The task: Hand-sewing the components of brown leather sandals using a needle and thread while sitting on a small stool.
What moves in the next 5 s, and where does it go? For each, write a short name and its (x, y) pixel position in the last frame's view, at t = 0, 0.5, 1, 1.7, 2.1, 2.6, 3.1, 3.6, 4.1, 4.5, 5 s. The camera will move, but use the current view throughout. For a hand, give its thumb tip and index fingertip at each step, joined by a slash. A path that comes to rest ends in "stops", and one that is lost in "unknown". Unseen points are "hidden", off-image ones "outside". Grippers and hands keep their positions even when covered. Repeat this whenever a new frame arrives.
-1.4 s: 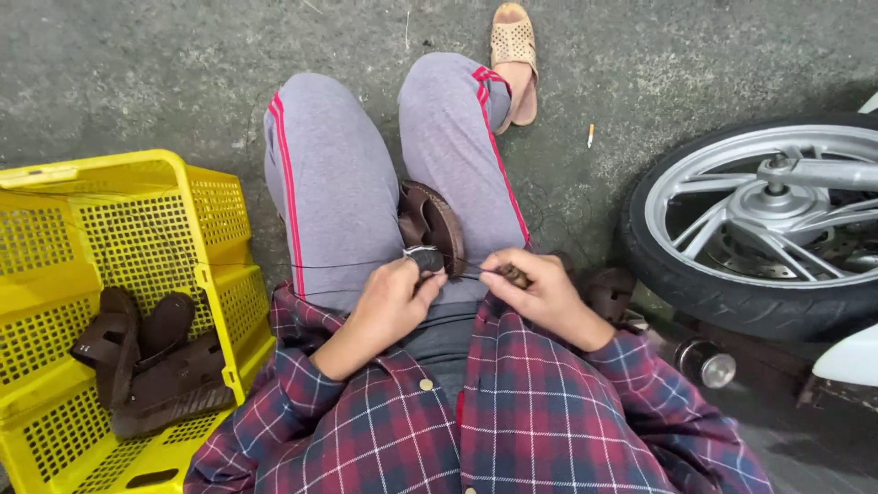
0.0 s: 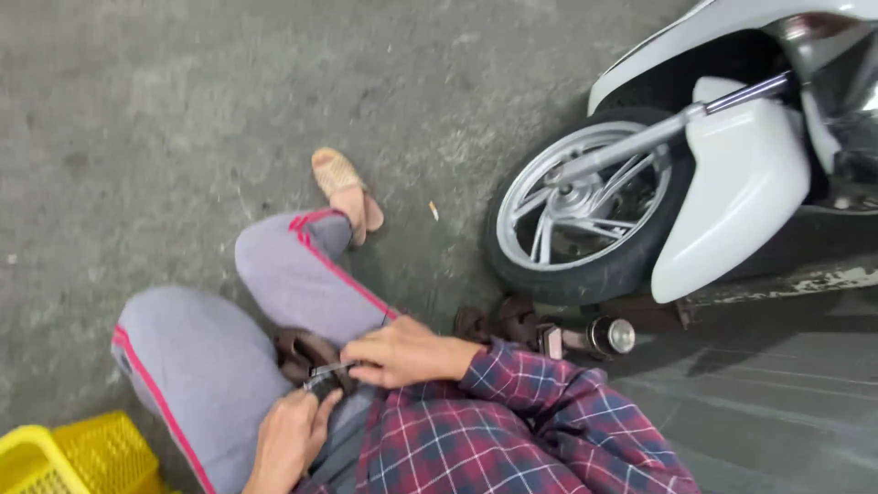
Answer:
black thread spool: (322, 386) (244, 314) (255, 356) outside (255, 367) (315, 350) (327, 339) (321, 339) (307, 389) (317, 361) (313, 345)
wooden-handled sewing awl: (351, 365) (356, 356) (371, 355) hidden hidden hidden hidden hidden hidden hidden hidden
left hand: (336, 398)/(318, 406) (239, 307)/(253, 327) (268, 366)/(289, 383) outside (276, 373)/(266, 369) (331, 359)/(311, 366) (339, 352)/(321, 353) (338, 353)/(316, 358) (329, 398)/(339, 392) (334, 374)/(331, 372) (345, 365)/(340, 354)
right hand: (354, 370)/(348, 363) (342, 380)/(349, 380) (358, 383)/(363, 380) (374, 348)/(344, 327) (378, 362)/(350, 352) (382, 361)/(351, 358) (394, 356)/(355, 359) (375, 367)/(357, 363) (375, 363)/(348, 358) (376, 365)/(349, 358) (411, 348)/(373, 347)

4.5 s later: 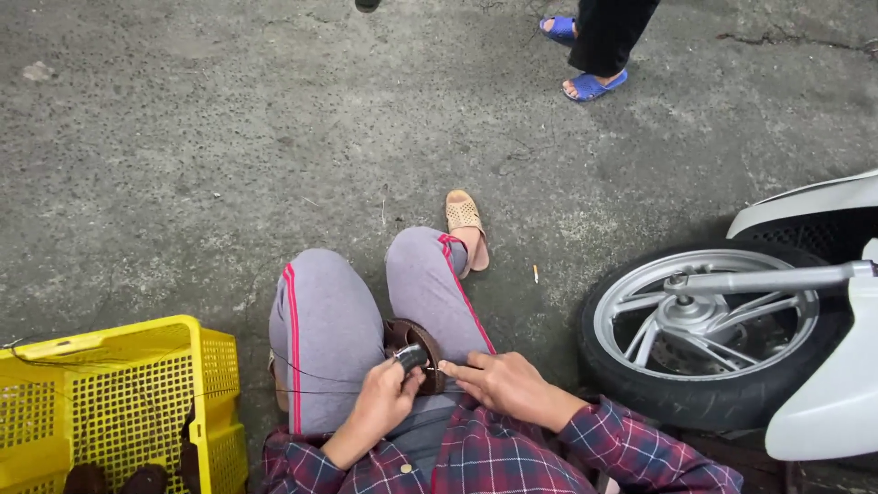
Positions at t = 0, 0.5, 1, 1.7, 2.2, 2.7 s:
black thread spool: (410, 358) (412, 344) (416, 377) (420, 375) (400, 363) (401, 367)
wooden-handled sewing awl: hidden hidden (473, 376) (464, 401) (449, 377) (459, 379)
left hand: (420, 376)/(418, 373) (432, 373)/(430, 362) (426, 397)/(413, 395) (439, 389)/(434, 404) (419, 370)/(425, 396) (419, 377)/(425, 395)
right hand: (460, 384)/(441, 367) (501, 380)/(467, 365) (453, 382)/(456, 383) (442, 418)/(445, 406) (464, 386)/(459, 383) (473, 383)/(469, 383)

